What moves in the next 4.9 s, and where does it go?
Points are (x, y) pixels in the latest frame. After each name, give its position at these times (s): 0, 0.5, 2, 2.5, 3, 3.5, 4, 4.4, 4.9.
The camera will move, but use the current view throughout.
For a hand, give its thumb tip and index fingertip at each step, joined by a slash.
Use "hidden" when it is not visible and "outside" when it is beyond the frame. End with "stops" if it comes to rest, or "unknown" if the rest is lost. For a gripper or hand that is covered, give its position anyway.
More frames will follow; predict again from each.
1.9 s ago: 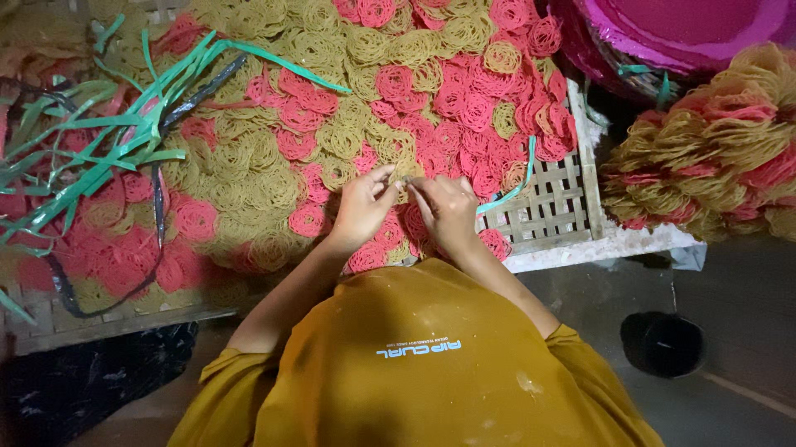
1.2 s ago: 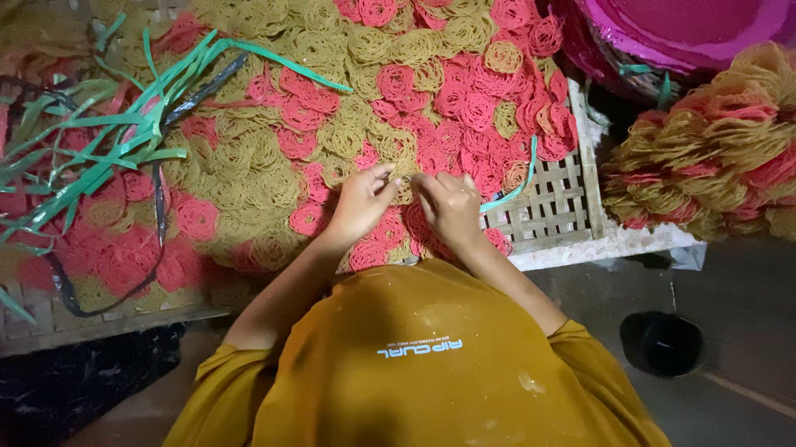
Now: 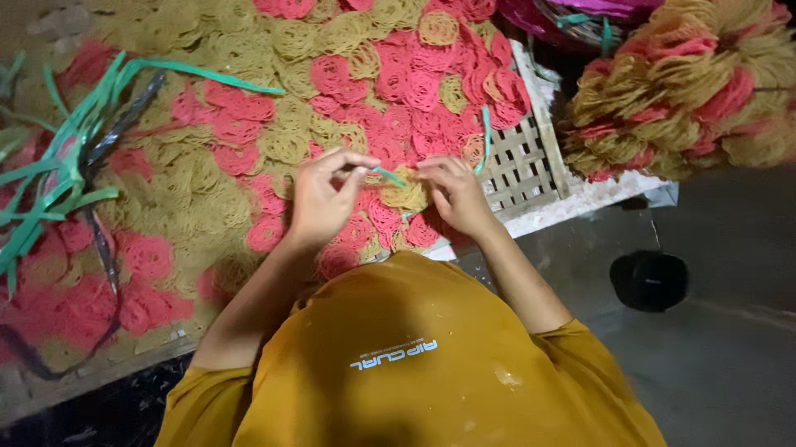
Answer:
green plastic strip strung with crackers: (403, 194) (395, 192) (377, 191) (408, 186) (383, 192) (372, 192) (376, 197) (374, 198) (383, 195)
yellow noodle cracker: hidden hidden hidden hidden hidden (294, 148) (343, 167) (347, 172) (367, 175)
left hand: (363, 171)/(376, 165) (364, 195)/(366, 184) (298, 188)/(290, 187) (406, 187)/(406, 165) (289, 151)/(309, 122) (293, 150)/(296, 135) (340, 171)/(344, 154) (342, 178)/(345, 157) (360, 173)/(366, 158)
right hand: (436, 185)/(424, 173) (438, 185)/(440, 183) (481, 150)/(479, 150) (435, 169)/(436, 149) (401, 160)/(394, 149) (364, 163)/(364, 162) (368, 172)/(370, 172) (367, 173)/(367, 171) (379, 170)/(381, 167)

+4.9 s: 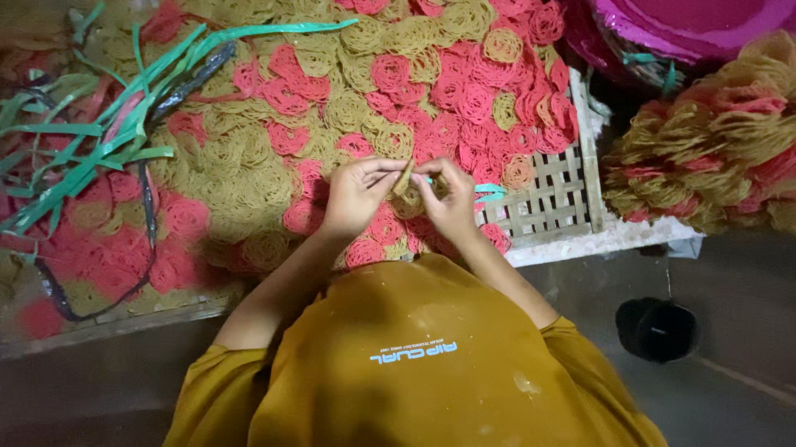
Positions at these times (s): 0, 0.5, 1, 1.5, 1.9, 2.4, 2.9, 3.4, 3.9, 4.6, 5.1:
green plastic strip strung with crackers: (417, 199) (424, 191) (421, 190) (418, 185) (418, 183) (420, 184) (422, 183) (436, 183) (427, 183) (451, 181) (453, 181)
left hand: (398, 174)/(407, 160) (356, 172)/(374, 168) (365, 191)/(368, 196) (346, 181)/(353, 201) (328, 185)/(334, 207) (330, 187)/(337, 208) (336, 184)/(342, 207) (389, 193)/(390, 194) (374, 192)/(391, 167) (357, 166)/(359, 156) (357, 170)/(364, 155)
right hand: (417, 174)/(420, 171) (482, 196)/(477, 183) (454, 189)/(457, 180) (468, 179)/(466, 180) (483, 180)/(480, 179) (486, 181)/(483, 182) (485, 180)/(483, 178) (473, 176)/(476, 163) (441, 162)/(440, 158) (401, 175)/(404, 172) (389, 179)/(390, 172)

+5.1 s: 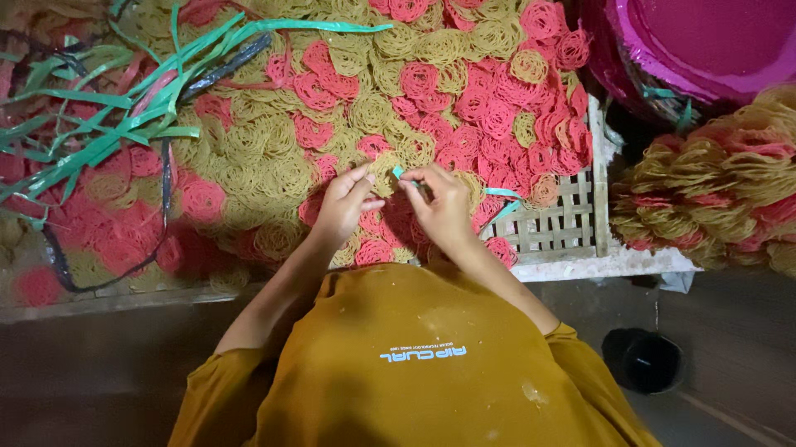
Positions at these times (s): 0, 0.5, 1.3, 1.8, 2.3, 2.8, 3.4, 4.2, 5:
yellow noodle cracker: (387, 173) (386, 178) (391, 183) stops
left hand: (373, 171)/(380, 157) (377, 181)/(381, 164) (383, 188)/(386, 171) (385, 190)/(392, 172) (387, 191)/(390, 172) (387, 197)/(387, 168) (395, 196)/(395, 195) (383, 196)/(374, 147) (384, 200)/(391, 162)
right hand: (404, 183)/(406, 177) (399, 191)/(399, 185) (401, 196)/(399, 187) (405, 193)/(406, 177) (405, 192)/(405, 178) (404, 195)/(405, 189) (408, 197)/(413, 193) (412, 192)/(410, 187) (405, 189)/(404, 182)

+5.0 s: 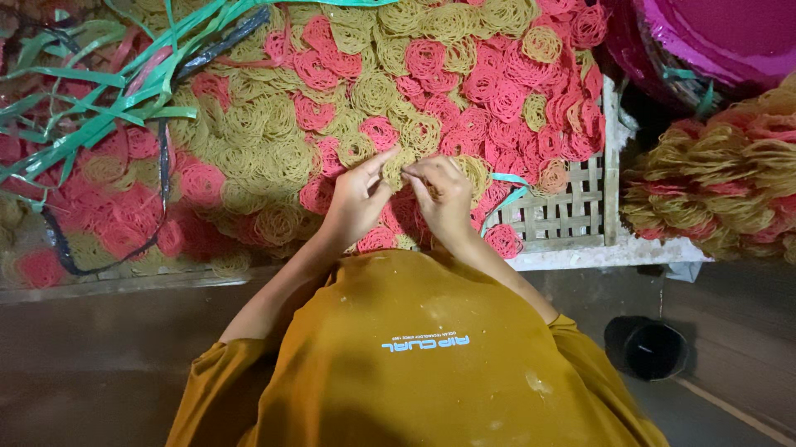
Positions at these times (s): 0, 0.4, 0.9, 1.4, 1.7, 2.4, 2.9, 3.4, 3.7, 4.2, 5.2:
green plastic strip strung with crackers: (470, 175) (471, 175) (459, 178) (459, 179) (451, 180) (465, 176) (471, 176) (468, 174) (462, 175) (452, 182) (463, 173)
yellow noodle cracker: (397, 169) (399, 174) (438, 177) (442, 177) (436, 177) hidden hidden hidden hidden hidden hidden
pink noodle cracker: hidden hidden hidden hidden hidden (382, 168) (399, 171) (418, 179) (435, 183) (435, 195) hidden
left hand: (388, 185)/(395, 146) (386, 184)/(403, 155) (415, 162)/(425, 151) (437, 156)/(448, 146) (402, 183)/(414, 156) (370, 163)/(385, 146) (390, 171)/(402, 152) (401, 172)/(413, 164) (414, 169)/(424, 166) (390, 226)/(401, 191) (399, 179)/(412, 165)
right hand: (409, 174)/(408, 167) (410, 175)/(410, 160) (465, 177)/(452, 166) (433, 175)/(439, 149) (450, 164)/(449, 158) (405, 179)/(408, 175) (412, 178)/(417, 173) (428, 176)/(428, 159) (458, 186)/(450, 167) (448, 177)/(444, 175) (417, 186)/(424, 181)

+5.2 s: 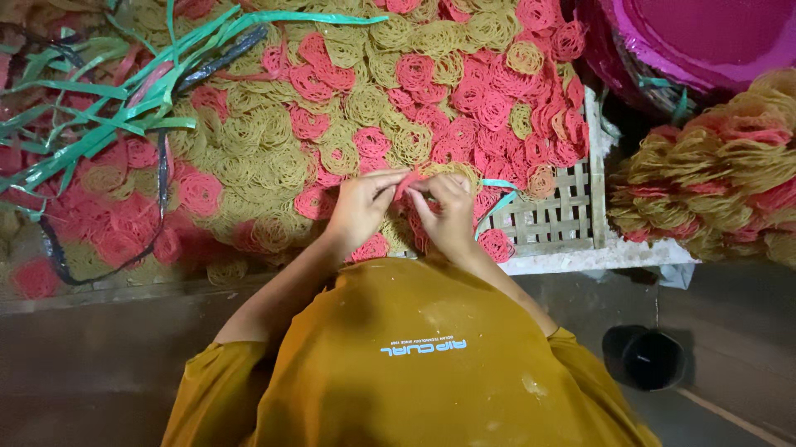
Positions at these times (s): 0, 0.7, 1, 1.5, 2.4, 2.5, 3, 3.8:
green plastic strip strung with crackers: (454, 179) (438, 188) (444, 183) (460, 183) (444, 186) (444, 185) (427, 188) (463, 183)
pink noodle cracker: (407, 185) (426, 190) (426, 191) hidden hidden hidden hidden hidden
yellow noodle cracker: hidden hidden (403, 137) (405, 156) (415, 177) (416, 179) (422, 189) hidden
left hand: (393, 187)/(405, 173) (437, 143)/(440, 112) (408, 137)/(408, 134) (402, 152)/(410, 134) (433, 189)/(446, 166) (432, 189)/(450, 164) (357, 180)/(396, 140) (379, 164)/(391, 147)
right hand: (409, 192)/(416, 188) (448, 168)/(439, 164) (435, 160)/(437, 155) (420, 163)/(424, 160) (449, 179)/(448, 153) (447, 179)/(447, 153) (448, 170)/(438, 169) (399, 175)/(404, 170)

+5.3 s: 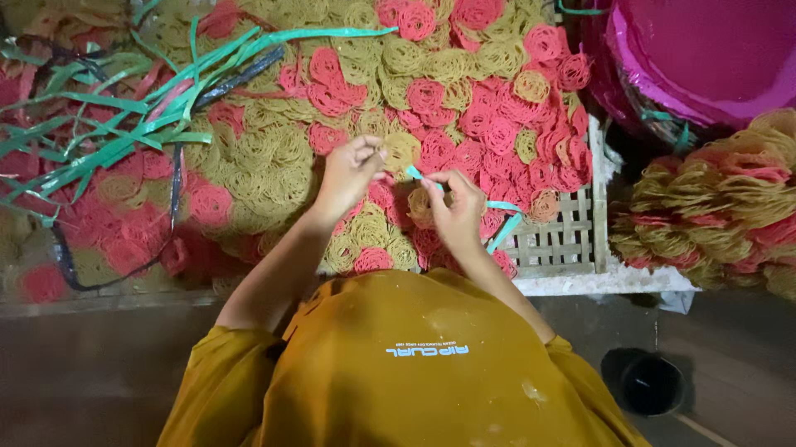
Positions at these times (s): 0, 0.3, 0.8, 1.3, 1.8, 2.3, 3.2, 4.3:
green plastic strip strung with crackers: (430, 206) (433, 206) (460, 203) (462, 204) (435, 199) (430, 200) (461, 203) (462, 204)
yellow noodle cracker: (399, 154) (403, 168) (406, 174) (414, 190) (429, 194) (427, 200) hidden hidden
yellow noodle cracker: hidden hidden hidden hidden hidden hidden (382, 188) (403, 188)
left hand: (386, 151)/(391, 143) (389, 171)/(391, 157) (396, 174)/(398, 162) (403, 184)/(412, 174) (419, 184)/(427, 177) (376, 230)/(383, 205) (370, 185)/(380, 167) (391, 197)/(398, 166)
right hand: (427, 183)/(429, 182) (420, 182)/(423, 179) (415, 188)/(416, 181) (418, 185)/(424, 173) (457, 195)/(448, 187) (448, 181)/(446, 180) (415, 199)/(416, 197) (413, 191)/(411, 193)

